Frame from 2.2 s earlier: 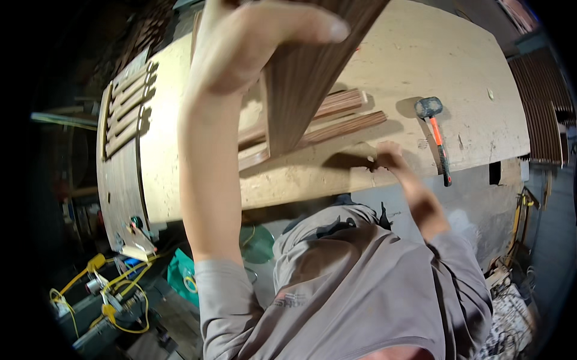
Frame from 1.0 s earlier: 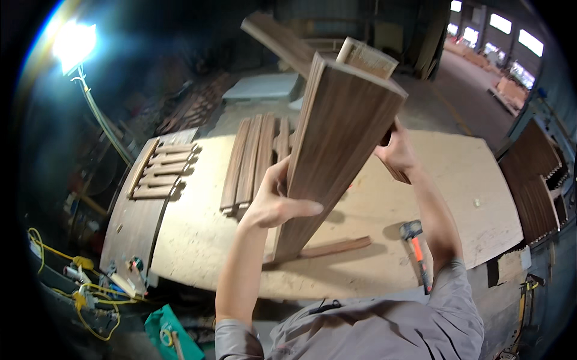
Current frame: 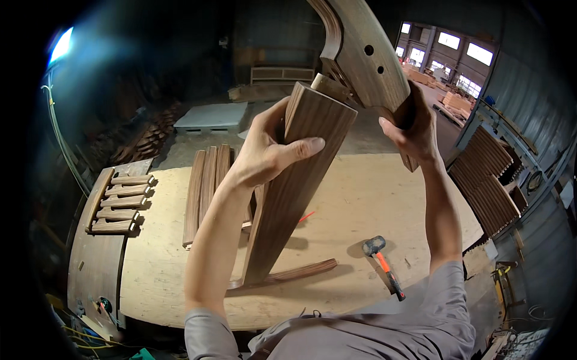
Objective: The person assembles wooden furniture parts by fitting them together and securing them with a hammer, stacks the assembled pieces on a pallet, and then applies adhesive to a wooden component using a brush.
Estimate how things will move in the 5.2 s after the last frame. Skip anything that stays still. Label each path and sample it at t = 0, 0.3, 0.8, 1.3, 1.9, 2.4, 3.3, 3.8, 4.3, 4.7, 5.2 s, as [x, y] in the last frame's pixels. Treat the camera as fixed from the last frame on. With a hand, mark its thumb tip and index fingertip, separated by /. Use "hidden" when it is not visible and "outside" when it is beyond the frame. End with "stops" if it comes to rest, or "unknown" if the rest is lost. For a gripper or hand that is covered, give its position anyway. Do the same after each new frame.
wide wooden plank with curved crosspiece: [290, 193] [284, 197] [316, 195] stops
curved wooden leg with two holes: [365, 58] [365, 52] [363, 49] [369, 52] [345, 60] [328, 68] [360, 65] [355, 68] [368, 67] [372, 66] [355, 63]
rubber mallet with orange handle: [382, 262] [382, 262] [382, 262] [382, 262] [382, 262] [382, 262] [525, 136] [424, 32] [421, 19] [532, 114] [549, 125]
left hand: [324, 146]/[314, 103] [331, 145]/[317, 98] [310, 32]/[329, 1] [306, 43]/outside [297, 50]/outside [190, 11]/outside [209, 17]/outside [198, 24]/outside [200, 31]/outside [219, 34]/outside [236, 34]/outside
right hand: [387, 117]/[402, 75] [387, 99]/[401, 66] [401, 90]/[403, 55] [410, 87]/[403, 48] [406, 95]/[411, 57] [383, 255]/[394, 246] [518, 144]/[520, 143] [474, 65]/[465, 58] [484, 47]/[477, 47] unknown

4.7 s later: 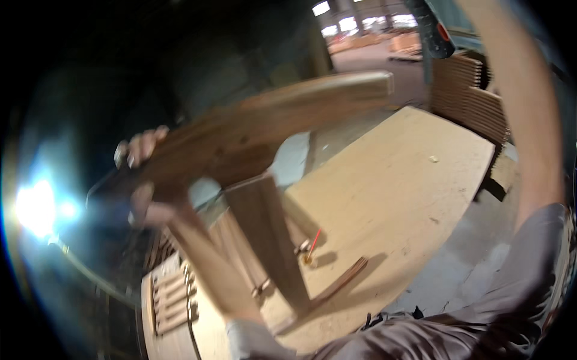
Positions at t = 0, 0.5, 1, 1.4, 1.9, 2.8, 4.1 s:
wide wooden plank with curved crosspiece: [270, 243] [270, 243] [270, 243] [270, 243] [246, 271] [265, 250] [406, 203]
curved wooden leg with two holes: [236, 139] [232, 140] [238, 138] [257, 141] [227, 170] [221, 68] [467, 216]
rubber mallet with orange handle: [431, 25] [455, 20] [410, 51] [336, 38] [409, 245] [391, 236] [391, 236]
left hand: [144, 198]/[125, 151] [153, 185]/[128, 143] [148, 184]/[136, 139] [227, 242]/[194, 190] [275, 292]/[252, 287] [300, 281]/[288, 276] [402, 200]/[404, 201]
right hand: outside outside [320, 26]/[329, 25] [375, 80]/[370, 65] [411, 256]/[412, 252] [396, 311]/[397, 310] [466, 221]/[468, 225]

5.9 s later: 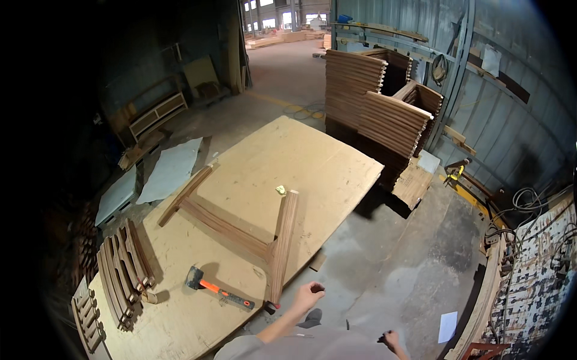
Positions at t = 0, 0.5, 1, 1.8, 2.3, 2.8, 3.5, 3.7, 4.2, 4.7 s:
left hand: [324, 292]/[324, 289] [350, 262]/[352, 260] [395, 241]/[397, 240] [510, 196]/[511, 195] [552, 175]/[555, 173] [565, 173]/[568, 170] [564, 179]/[566, 176] [565, 179]/[566, 175] [561, 184]/[563, 181] [508, 257]/[508, 260]
right hand: [385, 331]/[383, 335] [395, 337]/[393, 341] [412, 333]/[410, 334] [458, 303]/[455, 305] [474, 280]/[471, 283] [497, 262]/[494, 262] [489, 243]/[485, 246] [484, 241]/[480, 243] [464, 246]/[460, 247] [443, 264]/[442, 263]

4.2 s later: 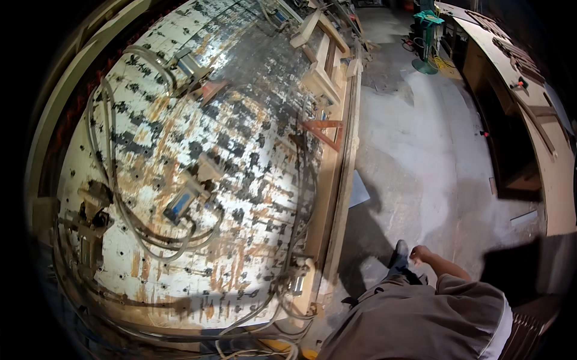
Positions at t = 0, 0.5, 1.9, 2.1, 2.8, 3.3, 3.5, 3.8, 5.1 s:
H-shaped wooden frame: [330, 56] [330, 56] [330, 56] [330, 56] [329, 52] [345, 68] [346, 67] [354, 65] [402, 110]
left hand: [166, 357]/[157, 359] [330, 252]/[327, 249] outside [323, 47]/[314, 45] [319, 64]/[307, 67] [342, 55]/[335, 58] [346, 55]/[340, 59] [347, 44]/[339, 44] [446, 95]/[447, 99]
right hand: [411, 256]/[412, 255] [436, 217]/[435, 219] [440, 90]/[441, 92] [425, 76]/[426, 79] [376, 52]/[376, 52] [349, 60]/[342, 63] [349, 58]/[343, 63] [347, 48]/[344, 53] [389, 75]/[394, 87]

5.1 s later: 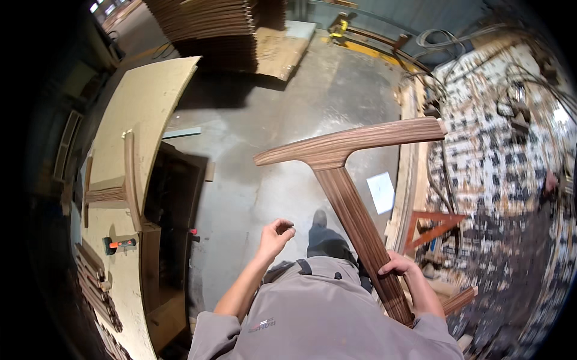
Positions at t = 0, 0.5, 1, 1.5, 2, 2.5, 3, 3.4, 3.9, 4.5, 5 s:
H-shaped wooden frame: [361, 229] [349, 133] [313, 68] [321, 33] outside outside outside outside outside outside outside
left hand: [294, 229]/[293, 225] [282, 125]/[285, 128] [277, 57]/[285, 58] [274, 26]/[283, 27] [272, 6]/[273, 7] [261, 0]/[265, 2] outside outside outside outside/[214, 5] outside
right hand: [382, 274]/[371, 260] [386, 170]/[378, 167] [354, 107]/[351, 104] [355, 50]/[349, 47] outside outside outside outside outside outside outside

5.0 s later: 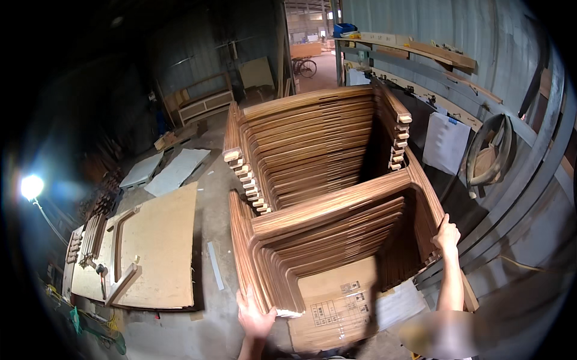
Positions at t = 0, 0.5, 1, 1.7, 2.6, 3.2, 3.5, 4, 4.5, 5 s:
H-shaped wooden frame: [332, 203] [327, 205] [332, 201] [332, 201] [330, 201] [336, 199] [312, 207] stops
left hand: [274, 309]/[250, 285] [281, 311]/[247, 286] outside outside [282, 306]/[262, 302] [285, 306]/[268, 302] [253, 331]/[244, 323] outside outside outside
right hand: [438, 238]/[450, 214] [433, 235]/[449, 210] [327, 325]/[332, 320] [301, 246]/[308, 242] [292, 232]/[306, 235] [303, 229]/[310, 226] [315, 249]/[320, 246] [299, 349]/[305, 348] [172, 322]/[176, 323] [140, 282]/[134, 276]

